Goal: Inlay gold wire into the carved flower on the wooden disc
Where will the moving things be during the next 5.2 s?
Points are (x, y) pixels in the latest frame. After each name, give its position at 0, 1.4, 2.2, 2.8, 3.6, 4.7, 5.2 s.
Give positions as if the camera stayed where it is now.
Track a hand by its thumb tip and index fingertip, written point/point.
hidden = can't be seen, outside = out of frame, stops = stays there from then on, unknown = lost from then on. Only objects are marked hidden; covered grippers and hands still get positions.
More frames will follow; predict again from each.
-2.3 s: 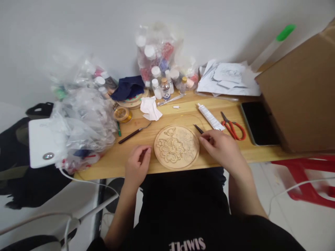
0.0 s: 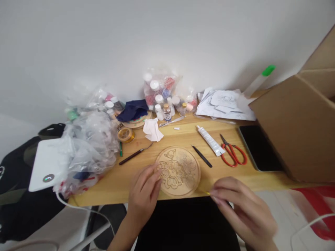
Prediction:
thin gold wire strand: (202, 192) (186, 246) outside outside outside stops
left hand: (158, 177)/(162, 171) (151, 187)/(149, 187) (183, 206)/(185, 189) (195, 205)/(196, 198) (194, 204)/(200, 199) (195, 204)/(201, 198) (194, 203)/(200, 196)
right hand: (212, 191)/(208, 191) (209, 185)/(211, 184) (192, 207)/(191, 212) (203, 201)/(199, 204) (199, 199)/(198, 200) (200, 197)/(198, 198) (200, 200)/(198, 201)

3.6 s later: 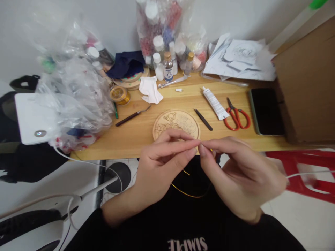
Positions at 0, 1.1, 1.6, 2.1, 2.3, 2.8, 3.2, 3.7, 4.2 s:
thin gold wire strand: (196, 197) (196, 196) (196, 196) (196, 196) (196, 196) (196, 200) (199, 202) (200, 206) (201, 209)
left hand: (196, 151)/(205, 143) (196, 151)/(206, 143) (195, 150)/(204, 141) (198, 150)/(205, 143) (197, 150)/(204, 143) (197, 149)/(197, 141) (194, 145)/(193, 136) (200, 154)/(209, 140) (200, 154)/(209, 139)
right hand: (201, 148)/(201, 147) (202, 147)/(201, 145) (201, 149)/(201, 147) (201, 150)/(201, 144) (202, 149)/(202, 146) (202, 149)/(203, 147) (203, 149)/(206, 147) (212, 144)/(214, 143) (221, 144)/(222, 149)

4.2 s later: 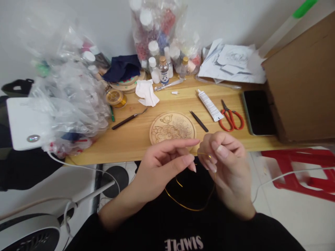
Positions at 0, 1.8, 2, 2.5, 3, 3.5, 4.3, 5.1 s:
thin gold wire strand: (196, 210) (147, 146) (143, 136) (141, 132) (140, 138) (135, 144) (140, 148) (141, 147)
B-7000 glue tube: (210, 106) (210, 106) (210, 106) (209, 96) (205, 151) (186, 145) (193, 114) (192, 116)
left hand: (194, 156)/(203, 141) (150, 96)/(142, 109) (156, 90)/(147, 98) (157, 102)/(156, 100) (156, 116)/(160, 119) (162, 121)/(160, 125) (161, 123)/(166, 106) (161, 122)/(170, 112)
right hand: (214, 145)/(215, 150) (248, 142)/(247, 143) (226, 111)/(225, 111) (208, 104)/(205, 90) (213, 142)/(207, 132) (189, 139)/(184, 131) (181, 115)/(180, 115) (182, 115)/(179, 121)

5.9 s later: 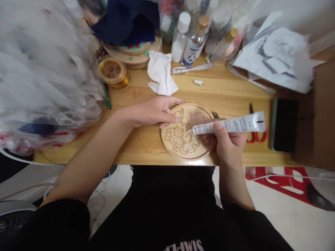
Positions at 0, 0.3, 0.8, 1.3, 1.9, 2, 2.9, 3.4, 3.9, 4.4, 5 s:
B-7000 glue tube: (229, 125) (229, 125) (229, 125) (230, 125) (231, 125) (230, 124) (248, 129) (243, 127) (230, 131) (223, 129) (226, 116)
right hand: (215, 121)/(207, 129) (215, 121)/(205, 128) (215, 121)/(206, 127) (215, 121)/(206, 126) (218, 120)/(208, 127) (219, 120)/(208, 128) (290, 138)/(243, 124) (274, 119)/(238, 121) (265, 110)/(225, 125) (233, 118)/(220, 125) (237, 98)/(224, 111)

